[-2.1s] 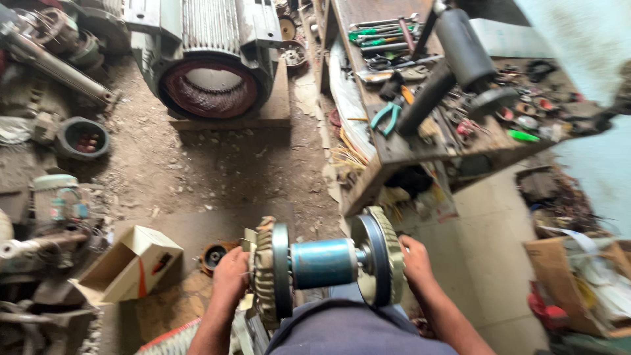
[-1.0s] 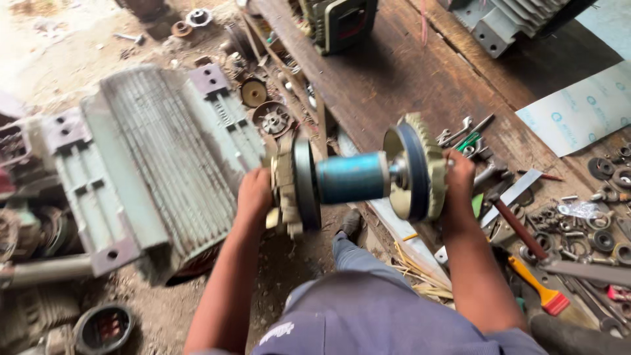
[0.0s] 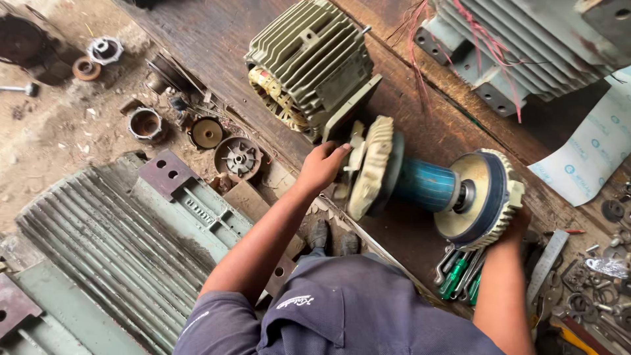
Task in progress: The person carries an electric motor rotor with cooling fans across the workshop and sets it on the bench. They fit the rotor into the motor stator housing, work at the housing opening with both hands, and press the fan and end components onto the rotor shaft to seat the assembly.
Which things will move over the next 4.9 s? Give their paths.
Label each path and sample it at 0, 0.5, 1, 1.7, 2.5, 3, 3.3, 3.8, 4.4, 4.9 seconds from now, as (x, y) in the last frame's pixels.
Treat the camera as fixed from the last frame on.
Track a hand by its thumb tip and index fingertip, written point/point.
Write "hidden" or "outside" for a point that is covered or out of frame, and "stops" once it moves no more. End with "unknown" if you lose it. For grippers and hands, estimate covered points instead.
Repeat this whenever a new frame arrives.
blue motor rotor with shaft and fan: (426, 185) (435, 185) (428, 180) hidden hidden hidden (412, 172) (401, 170) (384, 179) (376, 182)
round finned motor end cover: (480, 199) (485, 201) (481, 200) hidden hidden hidden (465, 200) (429, 225) (392, 243) (374, 249)
olive finned stator housing: (311, 69) (311, 69) (312, 65) (292, 52) (263, 38) (241, 27) (241, 27) (241, 27) hidden hidden
left hand: (346, 148)/(340, 156) (347, 156)/(343, 143) (358, 93)/(346, 44) (353, 82)/(330, 15) unknown

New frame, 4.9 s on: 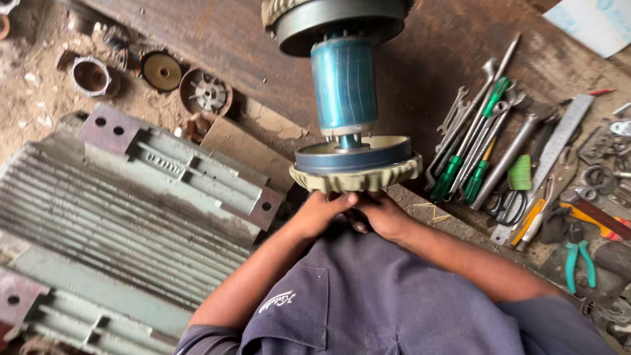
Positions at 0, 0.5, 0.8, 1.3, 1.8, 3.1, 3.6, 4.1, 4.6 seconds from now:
blue motor rotor with shaft and fan: (344, 85) (322, 97) (314, 124) (322, 126) (326, 93) (341, 62) (392, 32) (398, 41) (396, 51)
round finned motor end cover: (355, 166) (307, 177) (296, 185) (302, 186) (297, 171) (320, 138) (365, 112) (376, 124) (376, 128)
left hand: (354, 198)/(360, 185) (308, 198)/(312, 193) (295, 204)/(300, 202) (302, 204)/(307, 199) (304, 194)/(309, 191) (305, 206)/(310, 183) (336, 190)/(284, 89) (355, 196)/(298, 96) (358, 196)/(299, 99)
right hand: (349, 197)/(347, 204) (300, 223)/(299, 217) (303, 242)/(314, 233) (351, 240)/(338, 220) (308, 201)/(325, 167) (338, 174)/(354, 137) (408, 145)/(424, 106) (361, 205)/(467, 108) (363, 198)/(457, 115)

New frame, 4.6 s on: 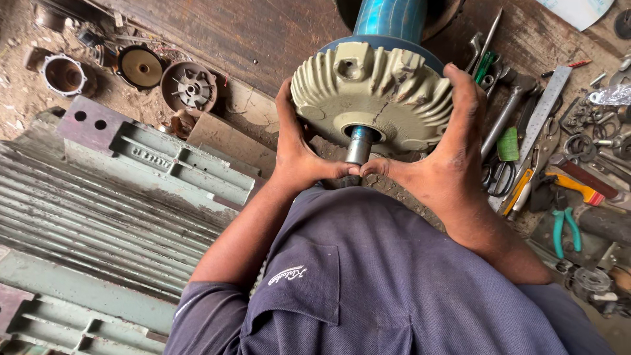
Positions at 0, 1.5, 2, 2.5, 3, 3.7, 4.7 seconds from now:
blue motor rotor with shaft and fan: (390, 18) (348, 57) (337, 60) (335, 57) (335, 57) (324, 89) (336, 84)
round finned motor end cover: (373, 99) (304, 129) (306, 136) (301, 132) (290, 128) (276, 168) (280, 180)
metal ball-peen hammer: (503, 120) (503, 120) (503, 120) (515, 123) (408, 93) (381, 84) (350, 93)
left hand: (357, 170)/(293, 76) (304, 184)/(283, 124) (296, 188)/(280, 123) (288, 183)/(274, 123) (275, 146)/(275, 114) (265, 155)/(274, 147) (274, 160)/(277, 149)
right hand: (362, 171)/(453, 77) (306, 161)/(321, 106) (481, 127)/(520, 103) (505, 110)/(525, 100) (413, 124)/(405, 94) (389, 126)/(385, 115) (357, 132)/(348, 104)

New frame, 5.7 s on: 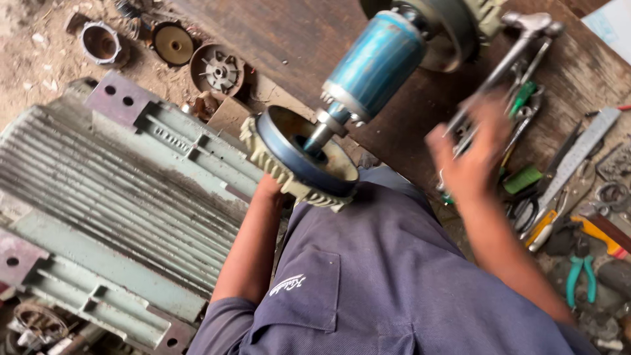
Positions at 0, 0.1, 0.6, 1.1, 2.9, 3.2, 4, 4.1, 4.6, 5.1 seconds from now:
blue motor rotor with shaft and fan: (376, 65) (382, 61) (391, 50) (391, 49) hidden outside outside stops
round finned motor end cover: (301, 160) (305, 157) (310, 154) (317, 156) (275, 175) (270, 169) (283, 179) (286, 179) (307, 154) (312, 152)
metal ball-peen hammer: (496, 74) (470, 93) stops
left hand: (294, 154)/(297, 140) (300, 156)/(303, 143) (311, 149)/(310, 131) (317, 153)/(316, 137) (276, 170)/(277, 160) (269, 160)/(272, 150) (281, 120)/(316, 86) (280, 123)/(321, 83) (216, 133)/(256, 123) (254, 148)/(300, 133)
right hand: (433, 134)/(461, 112) (367, 203)/(378, 156) (351, 130)/(313, 111) (393, 121)/(327, 83) unknown

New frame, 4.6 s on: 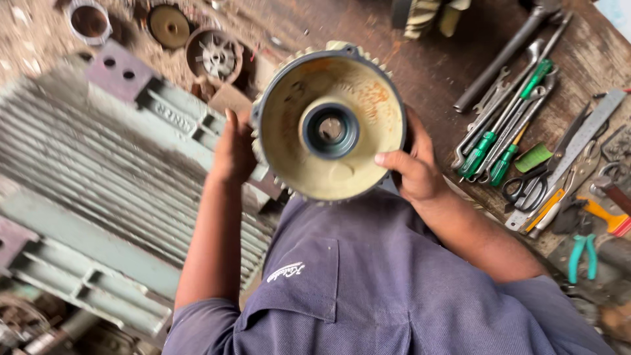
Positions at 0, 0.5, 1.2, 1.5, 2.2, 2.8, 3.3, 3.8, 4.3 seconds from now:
round finned motor end cover: (329, 125) (334, 123) (233, 37) outside outside outside outside stops
left hand: (228, 106)/(267, 101) (268, 123)/(312, 112) (211, 68)/(211, 65) outside outside outside outside (304, 135)/(288, 122) (312, 169)/(299, 174)
right hand: (383, 159)/(383, 99) (377, 157)/(391, 93) (355, 99)/(372, 84) (343, 103)/(362, 89) (345, 118)/(360, 112) (346, 112)/(365, 109) (345, 109)/(360, 99) (332, 136)/(342, 121) (356, 207)/(351, 196)

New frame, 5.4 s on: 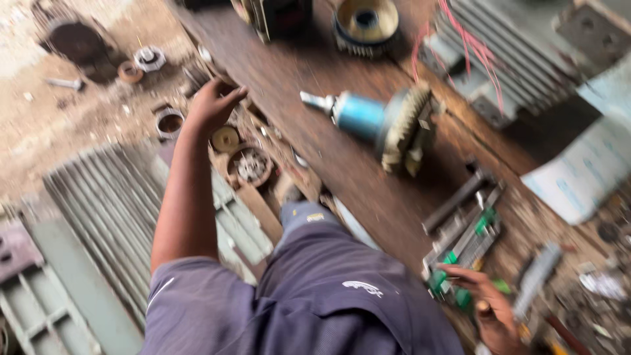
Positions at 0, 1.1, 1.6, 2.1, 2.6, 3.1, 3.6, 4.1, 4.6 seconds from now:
round finned motor end cover: (366, 24) (366, 24) (366, 24) (366, 24) (366, 24) (366, 38) (338, 53) (354, 25) (379, 20)
left hand: (245, 92)/(233, 90) outside unknown
right hand: (480, 301)/(447, 267) (469, 115)/(479, 109) (470, 144)/(467, 153) (428, 184)/(433, 182) (430, 181)/(438, 174) (422, 167)/(432, 164) (310, 100)/(329, 68) (362, 53)/(370, 21) (385, 16)/outside

